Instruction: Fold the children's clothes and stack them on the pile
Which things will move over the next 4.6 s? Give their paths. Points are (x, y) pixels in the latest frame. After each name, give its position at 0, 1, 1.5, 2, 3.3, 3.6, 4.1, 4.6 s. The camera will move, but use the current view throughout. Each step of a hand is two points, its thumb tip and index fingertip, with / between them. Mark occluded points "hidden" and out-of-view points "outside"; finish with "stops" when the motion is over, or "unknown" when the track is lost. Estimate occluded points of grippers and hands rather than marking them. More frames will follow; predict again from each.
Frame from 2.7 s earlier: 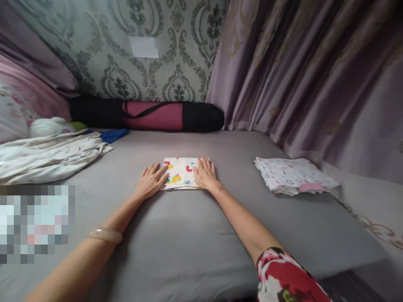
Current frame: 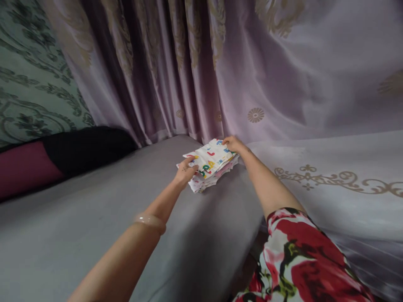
folded white garment with colorful print: (211, 158) (177, 184) stops
left hand: (199, 166)/(197, 157) (148, 202)/(150, 195) outside/(13, 285) outside unknown
right hand: (227, 145)/(222, 145) (203, 158)/(205, 154) unknown

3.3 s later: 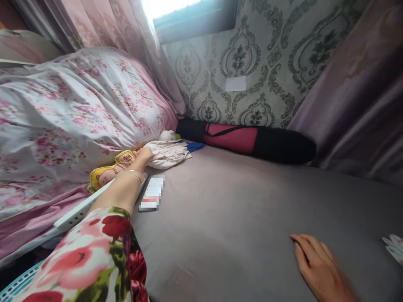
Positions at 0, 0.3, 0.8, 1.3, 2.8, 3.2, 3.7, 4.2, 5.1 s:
pale pink long-sleeved child's shirt: hidden (168, 149) (204, 146) (268, 162) (279, 238) (275, 235) (287, 222) (263, 206) (268, 159)
right hand: (295, 249)/(290, 237) (295, 248)/(290, 237) (298, 247)/(290, 238) (286, 185)/(283, 178) (319, 222)/(329, 228) (320, 228)/(309, 219) (319, 192)/(313, 194) (322, 168)/(312, 169) (325, 130)/(321, 132)

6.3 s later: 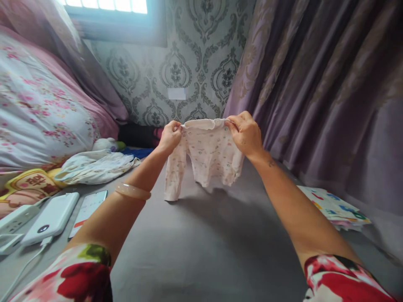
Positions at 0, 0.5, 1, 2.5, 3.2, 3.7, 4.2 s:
pale pink long-sleeved child's shirt: (209, 154) (210, 175) (193, 234) (195, 203) (196, 201) (196, 194) (196, 192)
left hand: (183, 127)/(184, 129) (157, 133)/(165, 120) (183, 177)/(178, 182) (190, 166)/(187, 168) (192, 167)/(190, 165) (216, 177)/(220, 175) (217, 178)/(219, 174)
right hand: (226, 122)/(225, 122) (259, 144)/(251, 136) (218, 180)/(219, 184) (205, 169)/(204, 168) (222, 168)/(222, 168) (234, 199)/(238, 198) (255, 182)/(250, 182)

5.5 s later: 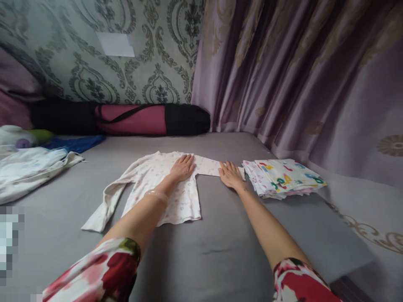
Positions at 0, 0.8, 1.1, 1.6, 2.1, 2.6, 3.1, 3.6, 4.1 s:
left hand: (195, 165)/(193, 156) (199, 218)/(197, 219) (200, 215)/(197, 220) (206, 212)/(205, 219) (218, 228)/(219, 221) (190, 229)/(196, 223) (101, 212)/(94, 214) (66, 184)/(60, 185) (63, 179)/(71, 178)
right hand: (219, 169)/(220, 162) (197, 174)/(195, 173) (199, 172)/(195, 173) (201, 170)/(196, 171) (197, 173)/(191, 167) (176, 192)/(176, 178) (175, 192)/(175, 179) (152, 160)/(149, 163) (141, 158)/(139, 158)

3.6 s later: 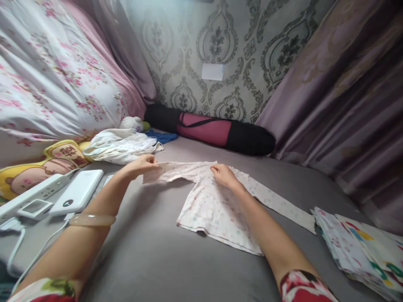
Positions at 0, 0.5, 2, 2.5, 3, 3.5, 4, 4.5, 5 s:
left hand: (160, 168)/(156, 167) (153, 162)/(155, 162) (170, 166)/(170, 161) (190, 179)/(192, 180) (189, 177)/(191, 178) (188, 177)/(193, 176) (214, 213)/(214, 195) (195, 222)/(201, 208) (213, 216)/(213, 200)
right hand: (213, 169)/(209, 170) (201, 162)/(198, 162) (196, 172)/(198, 164) (177, 218)/(177, 218) (185, 215)/(178, 215) (183, 224)/(180, 229) (223, 208)/(224, 194) (241, 245)/(231, 230) (218, 217)/(218, 201)

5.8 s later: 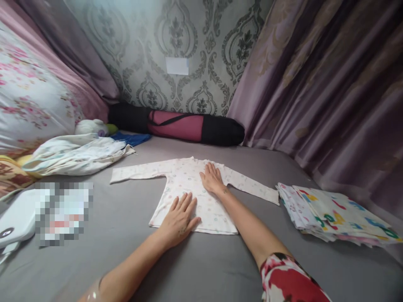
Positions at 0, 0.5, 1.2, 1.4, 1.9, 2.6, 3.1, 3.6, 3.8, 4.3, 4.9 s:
left hand: (199, 218)/(196, 200) (196, 219)/(194, 202) (193, 218)/(185, 198) (191, 214)/(184, 197) (189, 215)/(182, 198) (187, 216)/(183, 198) (189, 224)/(180, 197) (198, 217)/(192, 193) (209, 228)/(204, 196) (217, 178)/(218, 176) (225, 183)/(222, 169)
right hand: (200, 174)/(205, 166) (197, 168)/(203, 161) (180, 164)/(186, 158) (187, 163)/(194, 156) (198, 165)/(205, 160) (196, 192)/(202, 179) (219, 218)/(219, 201) (265, 192)/(258, 190) (268, 194)/(263, 189) (263, 168)/(264, 169) (272, 157)/(266, 164)

